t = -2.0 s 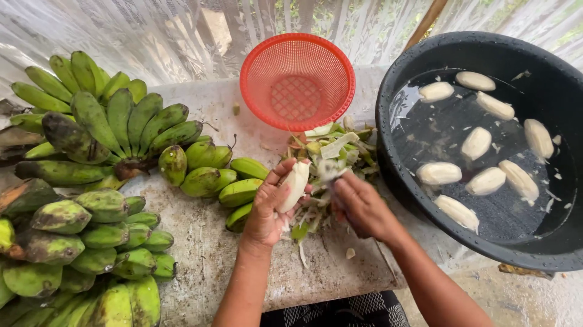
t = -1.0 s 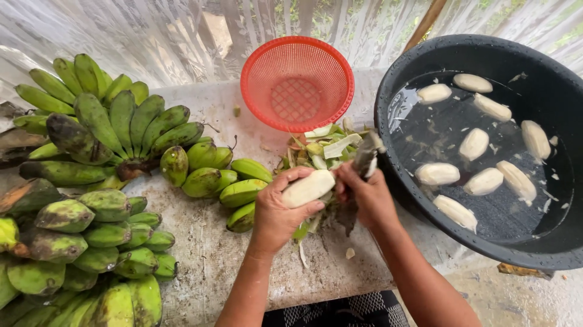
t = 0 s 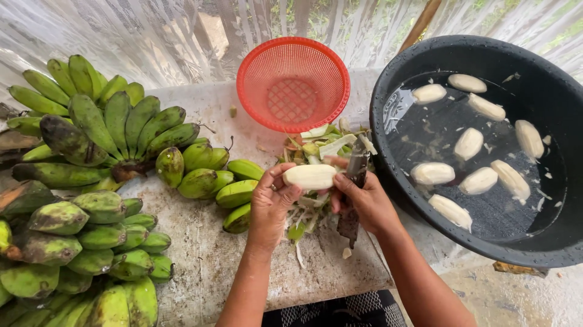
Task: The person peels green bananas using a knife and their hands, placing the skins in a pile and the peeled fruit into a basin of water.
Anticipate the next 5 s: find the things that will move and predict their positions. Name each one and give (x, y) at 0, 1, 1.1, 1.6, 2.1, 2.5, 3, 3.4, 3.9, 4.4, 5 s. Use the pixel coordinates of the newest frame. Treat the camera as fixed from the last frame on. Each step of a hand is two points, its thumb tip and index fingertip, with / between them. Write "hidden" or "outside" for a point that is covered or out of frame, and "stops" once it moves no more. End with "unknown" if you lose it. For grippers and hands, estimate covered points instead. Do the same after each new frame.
kitchen knife with dark handle: (354, 186) (314, 208) (317, 207) (328, 206) (385, 177) (473, 129) (297, 171) (259, 174) (351, 211) (339, 200) (316, 208)
peeled white banana: (310, 177) (304, 177) (308, 177) (317, 184) (350, 186) (445, 153) (445, 166) stops
single green banana: (246, 170) (246, 170) (246, 170) (246, 170) (246, 170) (246, 170) (246, 170) (251, 181) (325, 191) (291, 200) (296, 191)
joined pair of green bananas: (238, 204) (238, 204) (238, 204) (238, 204) (238, 204) (252, 198) (260, 204) (249, 218) (202, 228) (203, 222) (203, 222)
left hand: (300, 186)/(294, 165) (307, 209)/(293, 188) (309, 207)/(295, 189) (309, 214)/(298, 203) (322, 210)/(315, 195) (254, 205)/(247, 194) (264, 229)/(253, 190) (263, 238)/(244, 206) (274, 226)/(253, 206) (301, 207)/(298, 182) (309, 211)/(297, 175)
right hand: (341, 180)/(331, 166) (311, 220)/(311, 180) (317, 215)/(316, 177) (323, 218)/(330, 171) (355, 188)/(357, 175) (451, 145)/(456, 135) (287, 193)/(285, 153) (252, 195)/(260, 161) (316, 213)/(345, 190) (338, 211)/(326, 185) (320, 224)/(314, 187)

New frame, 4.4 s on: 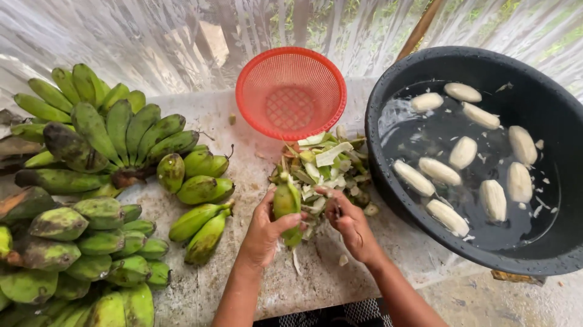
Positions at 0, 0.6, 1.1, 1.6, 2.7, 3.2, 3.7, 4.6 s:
kitchen knife with dark handle: (334, 209) (311, 217) (300, 202) (314, 217) (292, 206) (301, 208) (305, 193) (330, 173)
single green banana: (287, 209) (292, 201) (287, 200) (285, 211) (275, 192) (275, 194) (283, 187) (282, 205)
left hand: (297, 216)/(294, 191) (304, 219)/(292, 184) (286, 212)/(278, 185) (303, 231)/(296, 201) (265, 194)/(270, 179) (269, 200)/(266, 180) (277, 205)/(282, 176) (267, 203)/(283, 183)
right hand: (334, 220)/(322, 194) (315, 232)/(309, 196) (302, 208)/(294, 190) (314, 210)/(307, 202) (296, 224)/(303, 182) (302, 223)/(302, 186) (306, 208)/(311, 178) (333, 172)/(346, 136)

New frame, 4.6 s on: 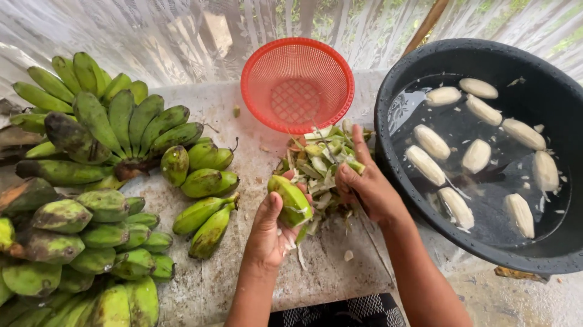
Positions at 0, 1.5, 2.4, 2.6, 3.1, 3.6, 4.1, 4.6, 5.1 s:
kitchen knife with dark handle: (339, 166) (342, 175) (340, 167) (333, 164) (329, 190) (314, 207) (315, 209) (326, 209) (310, 197)
single green banana: (290, 199) (278, 189) (289, 183) (284, 185) (286, 178) (287, 175) (293, 178) (292, 181) (286, 180)
pile of banana peels: (323, 163) (323, 177) (321, 173) (328, 167) stops
left hand: (275, 197)/(290, 176) (280, 187)/(267, 170) (283, 185)/(281, 165) (281, 179)/(284, 166) (275, 169)/(288, 164) (273, 171)/(284, 158) (279, 176)/(291, 164) (281, 181)/(284, 160) (283, 187)/(279, 160)
right hand: (343, 166)/(355, 129) (332, 197)/(373, 135) (339, 184)/(329, 159) (333, 180)/(328, 170) (329, 197)/(325, 166) (310, 221)/(309, 185) (311, 223)/(310, 186) (322, 204)/(309, 174) (312, 208)/(306, 179)

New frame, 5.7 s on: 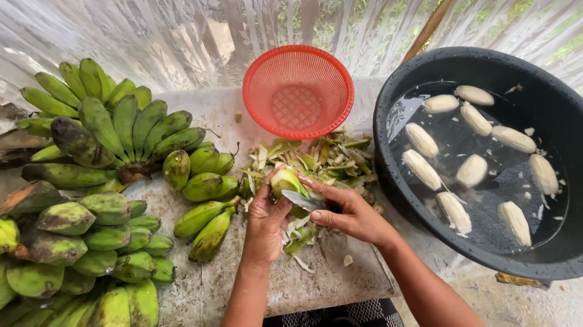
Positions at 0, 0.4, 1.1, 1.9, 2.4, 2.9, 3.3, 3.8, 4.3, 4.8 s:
kitchen knife with dark handle: (311, 203) (314, 200) (343, 192) (308, 211) (315, 208) (315, 209) (316, 208) (320, 215) (308, 200) (323, 211)
single green banana: (289, 188) (289, 185) (266, 191) (284, 183) (284, 186) (288, 190) (285, 189) (286, 192) (289, 189) (294, 192)
left hand: (288, 198)/(283, 168) (301, 198)/(283, 167) (266, 203)/(249, 172) (268, 186)/(274, 168) (273, 190)/(272, 166) (280, 197)/(270, 168) (281, 198)/(274, 168) (290, 205)/(273, 177) (301, 205)/(284, 174) (307, 209)/(299, 186)
right hand: (314, 216)/(304, 181) (312, 207)/(306, 184) (336, 175)/(329, 169) (308, 227)/(304, 186) (310, 220)/(306, 193) (314, 221)/(307, 185) (318, 222)/(307, 191) (320, 207)/(303, 186) (312, 213)/(300, 179) (324, 200)/(312, 189)

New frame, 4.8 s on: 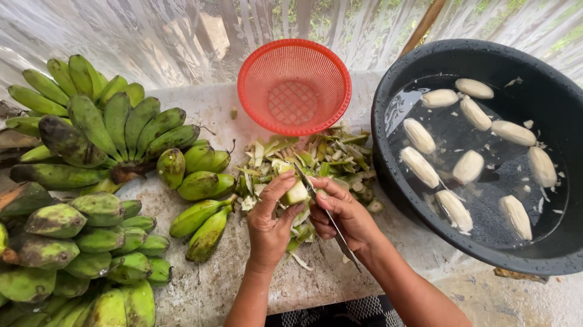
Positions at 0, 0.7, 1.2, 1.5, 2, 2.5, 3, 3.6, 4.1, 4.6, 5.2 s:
kitchen knife with dark handle: (321, 205) (306, 207) (320, 197) (314, 204) (318, 203) (314, 196) (313, 206) (333, 196) (318, 191) (312, 204) (345, 195)
single green banana: (291, 186) (285, 180) (286, 183) (288, 182) (289, 182) (276, 176) (284, 177) (295, 186) (286, 188) (289, 195) (284, 185)
left hand: (304, 204)/(296, 181) (278, 189)/(272, 162) (285, 192)/(277, 165) (286, 193)/(278, 164) (294, 197)/(277, 169) (275, 179)/(270, 157) (275, 177)/(276, 156) (284, 187)/(284, 160) (273, 188)/(284, 169) (276, 194)/(287, 173) (271, 188)/(276, 164)
right hand: (322, 194)/(309, 183) (307, 223)/(305, 178) (321, 211)/(315, 184) (314, 216)/(309, 188) (318, 201)/(308, 184) (315, 208)/(316, 171) (313, 218)/(308, 183) (336, 185)/(328, 176) (319, 200)/(327, 159) (312, 213)/(303, 176) (348, 170)/(316, 169)

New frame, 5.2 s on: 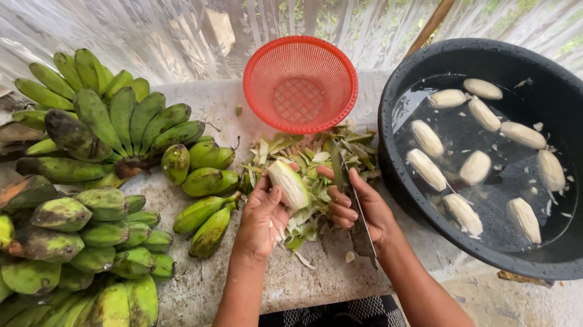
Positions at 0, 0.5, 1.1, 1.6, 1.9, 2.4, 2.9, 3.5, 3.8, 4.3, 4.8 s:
kitchen knife with dark handle: (350, 195) (311, 211) (327, 221) (310, 196) (311, 192) (339, 200) (312, 194) (334, 199) (310, 196) (303, 189) (329, 205)
single green banana: (289, 184) (287, 180) (291, 182) (288, 177) (292, 181) (296, 184) (289, 179) (290, 179) (282, 171) (282, 173) (294, 178)
left hand: (276, 187)/(281, 163) (275, 180)/(283, 164) (284, 187)/(283, 162) (288, 191)/(278, 157) (288, 191)/(286, 158) (301, 194)/(292, 163) (302, 194)/(285, 159) (293, 187)/(289, 161) (270, 175)/(276, 149) (282, 178)/(282, 154) (289, 182)/(286, 160)
right hand: (353, 170)/(321, 169) (309, 229)/(309, 185) (323, 208)/(315, 188) (312, 212)/(310, 160) (313, 205)/(306, 173) (333, 187)/(321, 162) (312, 209)/(305, 171) (330, 180)/(318, 158) (309, 209)/(313, 163) (310, 203)/(307, 179) (330, 182)/(312, 175)

